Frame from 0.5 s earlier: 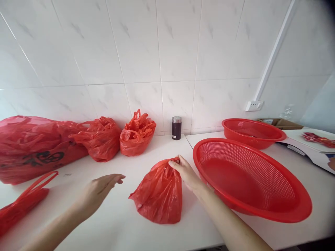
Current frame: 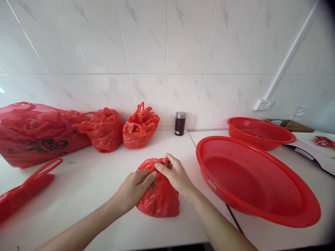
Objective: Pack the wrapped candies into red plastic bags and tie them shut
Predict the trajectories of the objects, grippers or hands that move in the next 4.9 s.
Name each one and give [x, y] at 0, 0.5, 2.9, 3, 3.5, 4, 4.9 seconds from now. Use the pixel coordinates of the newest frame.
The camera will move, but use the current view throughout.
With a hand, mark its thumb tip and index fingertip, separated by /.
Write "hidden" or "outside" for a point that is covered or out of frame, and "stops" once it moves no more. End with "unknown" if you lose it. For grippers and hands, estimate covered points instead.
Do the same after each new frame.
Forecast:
red plastic bag with candies: [159, 192] [155, 189] [141, 184] [144, 183] [152, 181] [98, 183] [54, 185]
left hand: [154, 170]/[152, 187] [127, 205]/[126, 221] [125, 153]/[125, 161] [117, 148]/[119, 156] [146, 172]/[151, 171] [100, 171]/[97, 172] [133, 142]/[134, 143]
right hand: [156, 165]/[167, 168] [168, 158]/[172, 163] [169, 180]/[171, 186] [171, 175]/[173, 181] [171, 173]/[175, 162] [170, 175]/[171, 169] [168, 178]/[167, 175]

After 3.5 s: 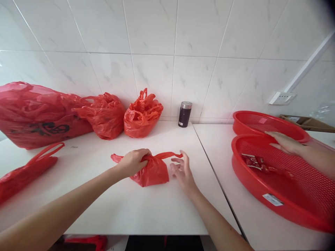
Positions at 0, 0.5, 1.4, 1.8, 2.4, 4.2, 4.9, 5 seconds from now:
red plastic bag with candies: [152, 171] [95, 169] [58, 164] stops
red bag stuffed with plastic bags: [142, 116] [142, 116] [141, 116] [145, 131] [158, 140] [148, 132] [151, 135] [152, 134]
left hand: [146, 162]/[151, 161] [97, 158]/[95, 158] [134, 130]/[135, 131] [127, 130]/[129, 128] [144, 138]/[145, 133] [146, 131]/[138, 116] [150, 141]/[156, 126] [148, 136]/[152, 125]
right hand: [171, 165]/[177, 154] [170, 167]/[172, 160] [169, 169]/[167, 166] [173, 157]/[177, 147] [161, 154]/[161, 144] [167, 146]/[173, 133] [173, 146]/[171, 144] [179, 142]/[177, 140]

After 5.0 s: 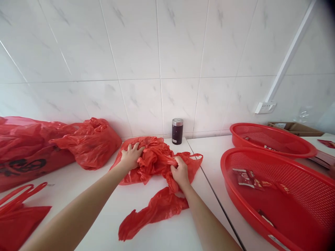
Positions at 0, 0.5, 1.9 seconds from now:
red bag stuffed with plastic bags: [142, 160] [136, 146] [127, 147]
empty red plastic bag: [152, 211] [152, 211] [163, 150]
red plastic bag with handles: [169, 164] [182, 145] [209, 122]
empty red plastic bag: hidden [201, 168] [188, 172]
left hand: [139, 162]/[144, 148] [128, 138]/[131, 129] [159, 148]/[151, 132]
right hand: [174, 165]/[172, 164] [188, 156]/[191, 153] [222, 142]/[212, 137]

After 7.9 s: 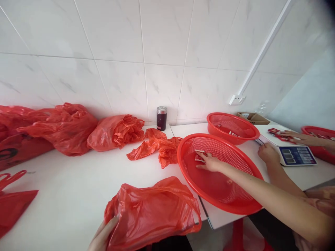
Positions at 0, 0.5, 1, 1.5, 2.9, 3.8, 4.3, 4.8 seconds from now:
red plastic bag with handles: hidden [151, 198] [142, 201] [143, 197] [131, 203] [131, 201] [143, 188] outside
handful of dark red wrapped candies: [201, 156] [197, 149] [173, 165] [147, 183] [141, 190] hidden hidden hidden
handful of orange-red wrapped candies: [229, 181] [229, 181] [229, 181] hidden [99, 224] hidden hidden hidden
right hand: [218, 154]/[217, 151] [202, 158]/[198, 151] unknown

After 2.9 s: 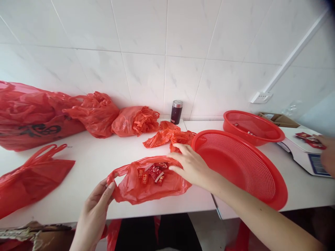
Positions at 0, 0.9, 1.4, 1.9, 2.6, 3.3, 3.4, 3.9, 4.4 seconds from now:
red plastic bag with handles: [151, 180] [157, 172] [166, 165] [148, 200] [130, 191] [141, 185] [141, 185] [142, 178] [152, 171]
left hand: [116, 183]/[118, 178] [98, 124]/[110, 127] [143, 226]/[155, 170] [162, 175]/[162, 165] [138, 150]/[143, 160] [142, 156]/[149, 150] [141, 159]/[147, 158] [124, 164]/[126, 170] [137, 160]/[138, 163]
right hand: [170, 169]/[166, 158] [164, 125]/[158, 116] [167, 121]/[163, 113] [132, 146]/[122, 140] [144, 175]/[143, 171] [152, 148]/[150, 151] [157, 147]/[155, 151] [160, 153]/[156, 154] [168, 156]/[164, 154]

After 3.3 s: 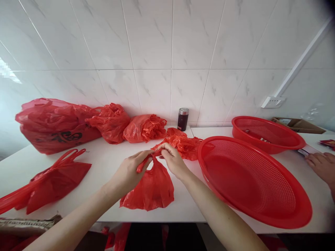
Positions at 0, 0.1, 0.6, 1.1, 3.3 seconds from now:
red plastic bag with handles: [149, 187] [150, 186] [150, 181] [160, 175] [66, 182]
left hand: [150, 159]/[156, 155] [149, 162]/[155, 162] [134, 167]/[136, 173] [146, 165]/[146, 168] [74, 169]/[68, 168]
right hand: [159, 153]/[157, 156] [163, 152]/[162, 156] [167, 158]/[164, 159] [175, 161]/[171, 160] [172, 161]/[172, 161]

